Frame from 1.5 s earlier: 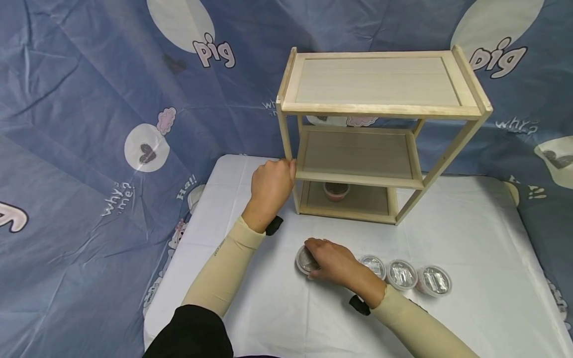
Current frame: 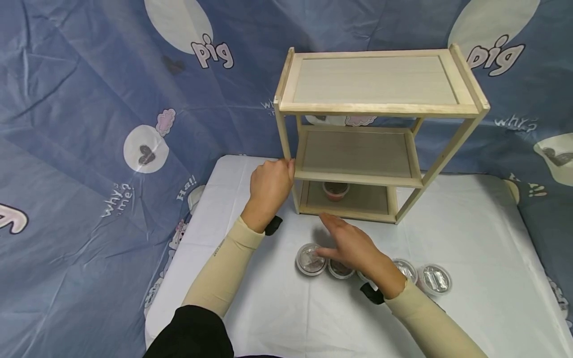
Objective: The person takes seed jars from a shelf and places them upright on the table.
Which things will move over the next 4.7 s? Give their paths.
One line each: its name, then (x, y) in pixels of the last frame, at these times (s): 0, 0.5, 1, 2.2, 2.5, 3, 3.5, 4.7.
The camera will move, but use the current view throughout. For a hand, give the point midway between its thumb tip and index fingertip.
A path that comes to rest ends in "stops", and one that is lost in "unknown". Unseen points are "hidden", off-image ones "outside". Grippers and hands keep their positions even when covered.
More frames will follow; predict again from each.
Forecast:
right hand: (312, 233) (319, 214) (327, 203) (331, 195) (333, 193) (333, 189) (334, 192) (328, 188)

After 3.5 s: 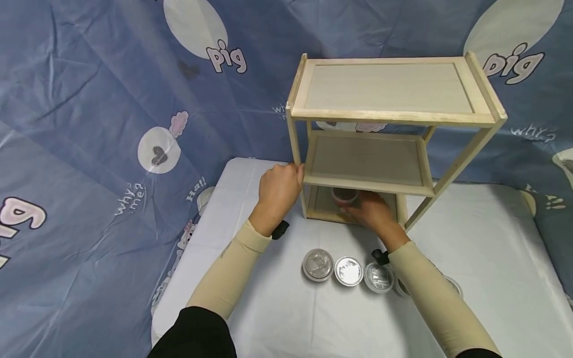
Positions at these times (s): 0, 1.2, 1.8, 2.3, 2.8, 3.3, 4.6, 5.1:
clear jar of reddish seeds with silver lid: (345, 196) (343, 194) (343, 194) (343, 194) (343, 193) (341, 195) (332, 207) (328, 210)
right hand: (342, 197) (336, 193) (338, 194) (338, 195) (337, 193) (335, 191) (327, 206) (325, 209)

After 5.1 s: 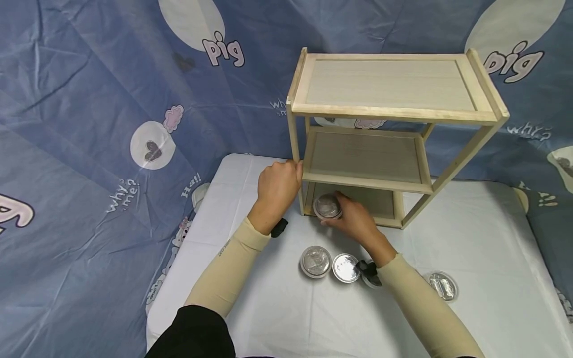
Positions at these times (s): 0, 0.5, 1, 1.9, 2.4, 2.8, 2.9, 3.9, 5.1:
clear jar of reddish seeds with silver lid: (327, 208) (323, 211) (318, 215) (310, 221) (305, 226) (300, 230) (299, 230) (288, 236) (283, 251)
right hand: (323, 207) (317, 212) (314, 215) (304, 220) (299, 224) (294, 227) (293, 228) (282, 236) (277, 251)

